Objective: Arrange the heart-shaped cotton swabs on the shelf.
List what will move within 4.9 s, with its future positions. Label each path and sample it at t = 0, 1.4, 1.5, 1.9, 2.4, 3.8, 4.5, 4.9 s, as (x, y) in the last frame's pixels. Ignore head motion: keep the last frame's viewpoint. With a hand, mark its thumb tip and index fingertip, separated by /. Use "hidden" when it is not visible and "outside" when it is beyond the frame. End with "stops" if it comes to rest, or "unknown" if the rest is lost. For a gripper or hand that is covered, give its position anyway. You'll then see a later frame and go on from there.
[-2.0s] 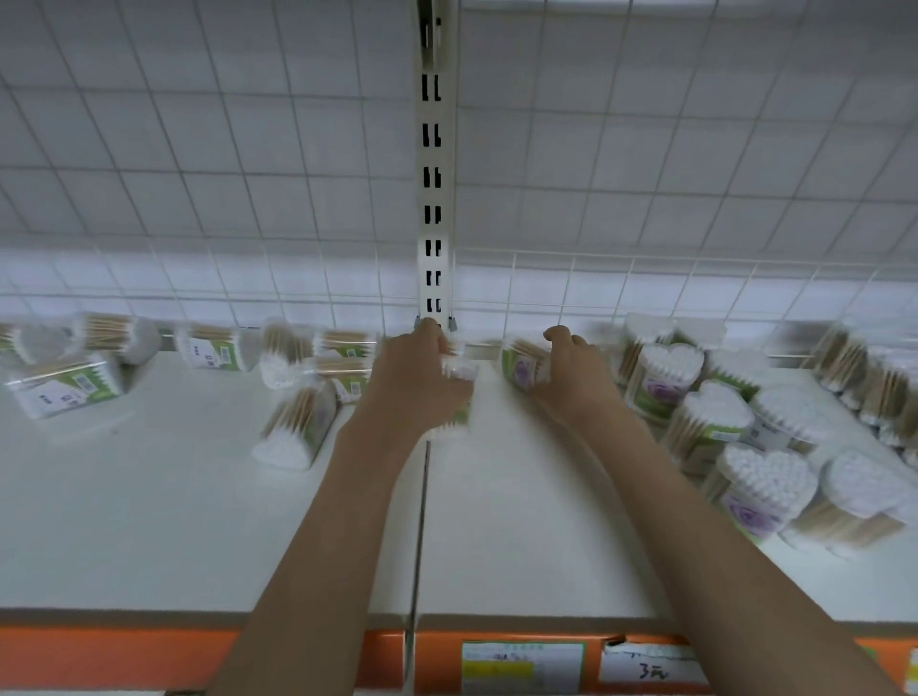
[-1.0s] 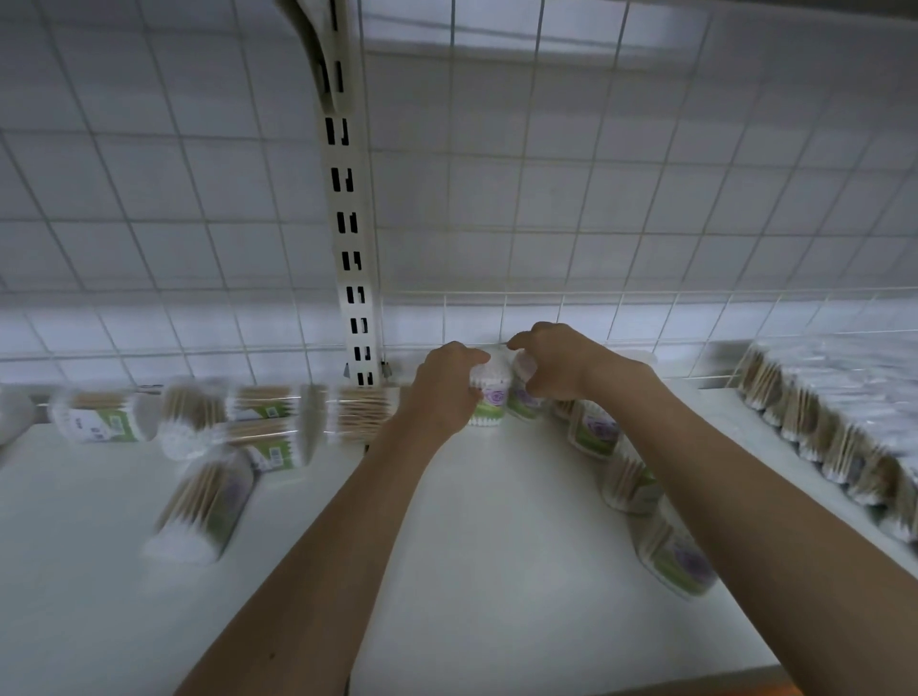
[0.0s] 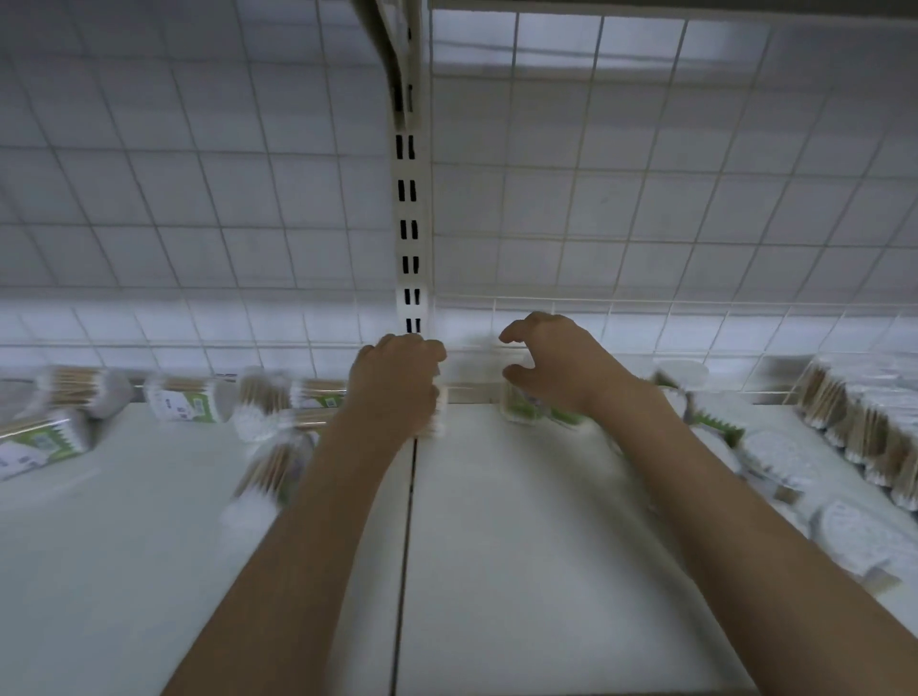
heart-shaped cotton swab box: (311, 423) (405, 414) (428, 417) (522, 437) (532, 442) (535, 427) (539, 417) (539, 417)
heart-shaped cotton swab box: (425, 410) (493, 407) (525, 408) (589, 431) (595, 434) (597, 441) (601, 425) (601, 425)
heart-shaped cotton swab box: (268, 482) (268, 482) (268, 482) (268, 482) (268, 482) (268, 482) (302, 484) (286, 486)
left hand: (424, 369)/(443, 341) (414, 426)/(422, 370) (434, 430)/(441, 372) (523, 436)/(526, 397) (540, 451)/(532, 403) (521, 434)/(525, 377) (308, 494)/(260, 453) (283, 505)/(236, 472)
right hand: (507, 360)/(498, 326) (506, 400)/(492, 346) (536, 400)/(524, 345) (587, 422)/(579, 378) (611, 409)/(592, 385) (570, 391)/(566, 371) (351, 412)/(351, 362) (342, 420)/(347, 388)

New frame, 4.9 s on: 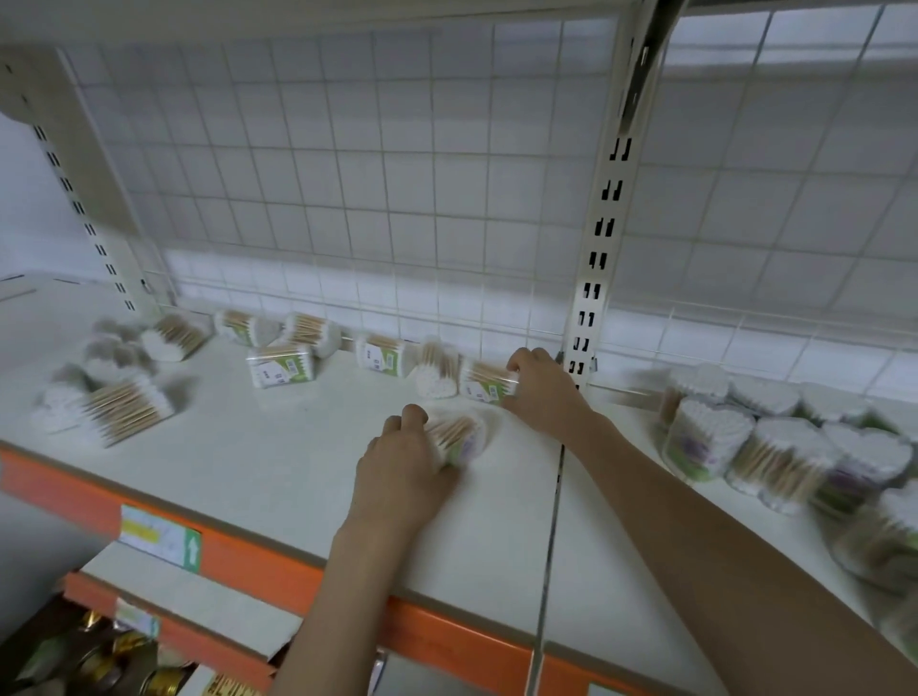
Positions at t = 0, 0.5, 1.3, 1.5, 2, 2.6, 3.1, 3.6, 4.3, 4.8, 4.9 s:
heart-shaped cotton swab box: (455, 439) (516, 414) (728, 499) (731, 501) (742, 485) (729, 485) stops
heart-shaped cotton swab box: (489, 382) (587, 392) (831, 540) (821, 540) (814, 520) (828, 511) stops
heart-shaped cotton swab box: (281, 364) (281, 364) (281, 364) (281, 364) (281, 364) (281, 364) (281, 364) (283, 361) (309, 374) (450, 449) (503, 465)
heart-shaped cotton swab box: (436, 370) (436, 370) (436, 370) (436, 370) (436, 370) (436, 370) (436, 370) (428, 365) (433, 371) (573, 451) (621, 479)
left hand: (459, 452)/(425, 416) (530, 430)/(508, 369) (751, 518)/(739, 447) (737, 526)/(735, 457) (749, 504)/(746, 423) (583, 485)/(548, 424) (428, 459)/(408, 412) (286, 370)/(279, 324) (290, 384)/(272, 346) (447, 462)/(448, 401) (505, 482)/(502, 418)
right hand: (503, 395)/(510, 367) (594, 401)/(598, 351) (836, 529)/(823, 463) (841, 531)/(814, 490) (830, 509)/(807, 469) (664, 473)/(635, 430) (499, 442)/(490, 409) (397, 385)/(444, 351) (428, 386)/(455, 350) (557, 466)/(593, 410) (611, 494)/(643, 434)

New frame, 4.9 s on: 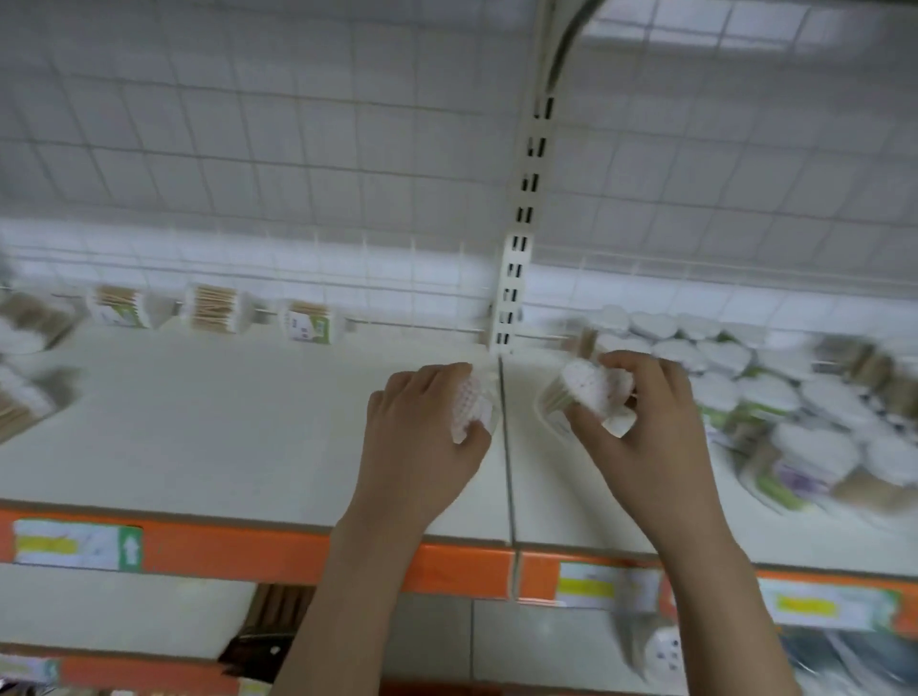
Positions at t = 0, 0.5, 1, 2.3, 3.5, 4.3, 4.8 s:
heart-shaped cotton swab box: (472, 405) (656, 443) (672, 451) stops
heart-shaped cotton swab box: (579, 396) (722, 472) (733, 466) (753, 451) stops
heart-shaped cotton swab box: (217, 307) (217, 307) (217, 307) (217, 307) (231, 310) (298, 358) (501, 414)
heart-shaped cotton swab box: (313, 321) (313, 321) (313, 321) (313, 321) (315, 322) (381, 356) (579, 427)
left hand: (478, 418)/(468, 362) (695, 457)/(684, 413) (695, 466)/(704, 406) (421, 427)/(416, 376) (229, 311)/(196, 288) (297, 344)/(267, 304) (495, 428)/(488, 359)
right hand: (572, 411)/(593, 357) (726, 478)/(729, 435) (749, 479)/(742, 440) (459, 419)/(463, 377) (312, 341)/(333, 308) (377, 374)/(399, 336) (580, 448)/(587, 380)

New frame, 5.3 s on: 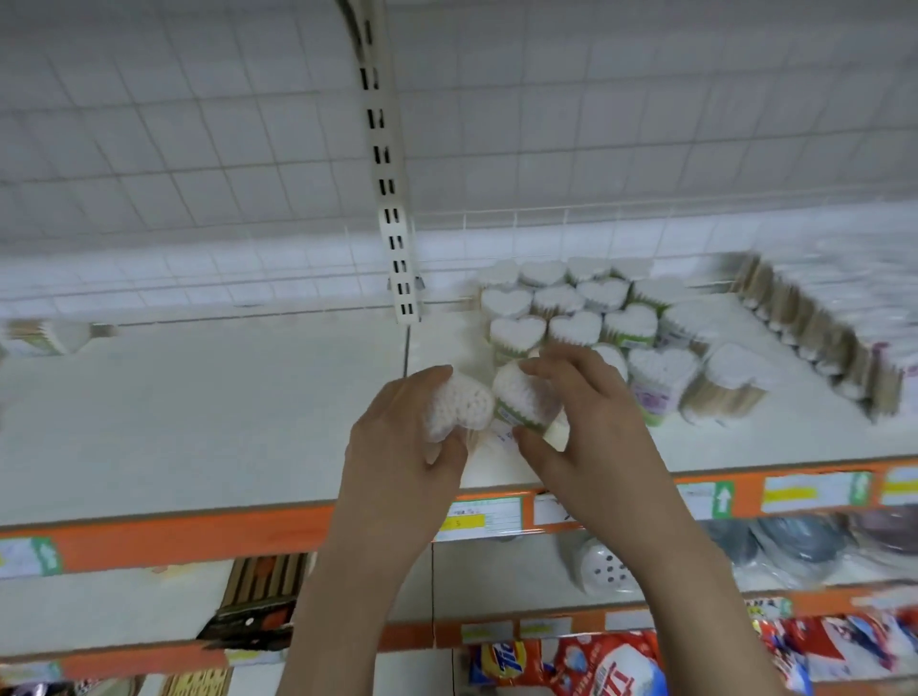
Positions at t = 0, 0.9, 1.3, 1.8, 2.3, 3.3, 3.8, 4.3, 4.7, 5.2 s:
heart-shaped cotton swab box: (459, 410) (656, 419) (707, 419) (701, 414) stops
heart-shaped cotton swab box: (522, 400) (725, 412) (780, 408) (772, 407) hidden hidden hidden hidden hidden hidden
heart-shaped cotton swab box: outside outside outside outside outside outside outside outside outside (47, 415)
left hand: (452, 429)/(451, 363) (659, 431)/(638, 351) (701, 435)/(690, 385) (692, 427)/(682, 370) (620, 442)/(603, 377) outside outside outside outside outside
right hand: (521, 434)/(516, 367) (722, 447)/(703, 384) (762, 431)/(746, 378) (751, 425)/(737, 376) (692, 410)/(687, 369) (88, 467)/(91, 423) outside outside outside (36, 434)/(46, 370)

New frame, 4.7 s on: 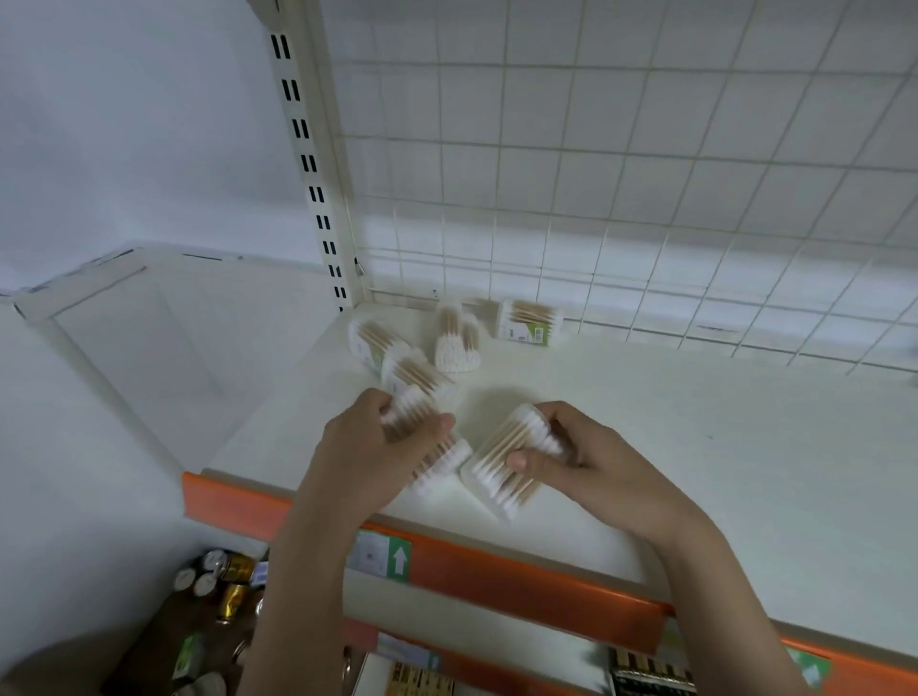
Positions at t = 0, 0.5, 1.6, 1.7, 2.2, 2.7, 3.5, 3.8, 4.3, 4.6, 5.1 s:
heart-shaped cotton swab box: (426, 438) (597, 442) outside outside outside outside outside stops
heart-shaped cotton swab box: (512, 459) (781, 481) outside outside outside outside outside stops
left hand: (448, 412)/(404, 411) (657, 458)/(611, 367) outside outside outside outside outside (777, 531)/(710, 464) (595, 490)/(545, 441) (432, 444)/(415, 389) (346, 366)/(368, 290)
right hand: (509, 458)/(513, 431) (761, 500)/(773, 417) outside outside outside outside outside outside/(913, 500) (741, 500)/(713, 443) (619, 457)/(598, 402) (414, 421)/(434, 339)

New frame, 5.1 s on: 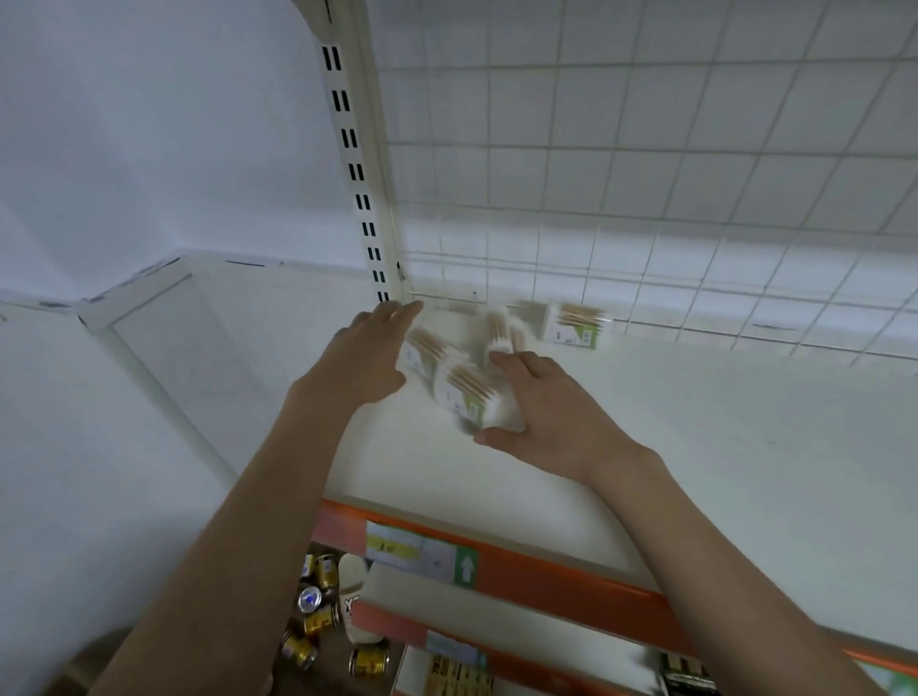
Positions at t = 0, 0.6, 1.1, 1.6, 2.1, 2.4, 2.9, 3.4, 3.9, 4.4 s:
heart-shaped cotton swab box: (426, 354) (441, 363) (675, 432) outside outside outside outside outside outside outside
heart-shaped cotton swab box: (469, 393) (502, 400) (779, 467) outside outside outside outside outside stops
left hand: (396, 372)/(416, 297) (440, 379)/(430, 335) (672, 454)/(658, 390) outside outside outside outside outside outside (854, 431)/(827, 405)
right hand: (470, 429)/(486, 346) (506, 425)/(521, 377) (820, 507)/(827, 439) outside outside outside outside outside outside outside

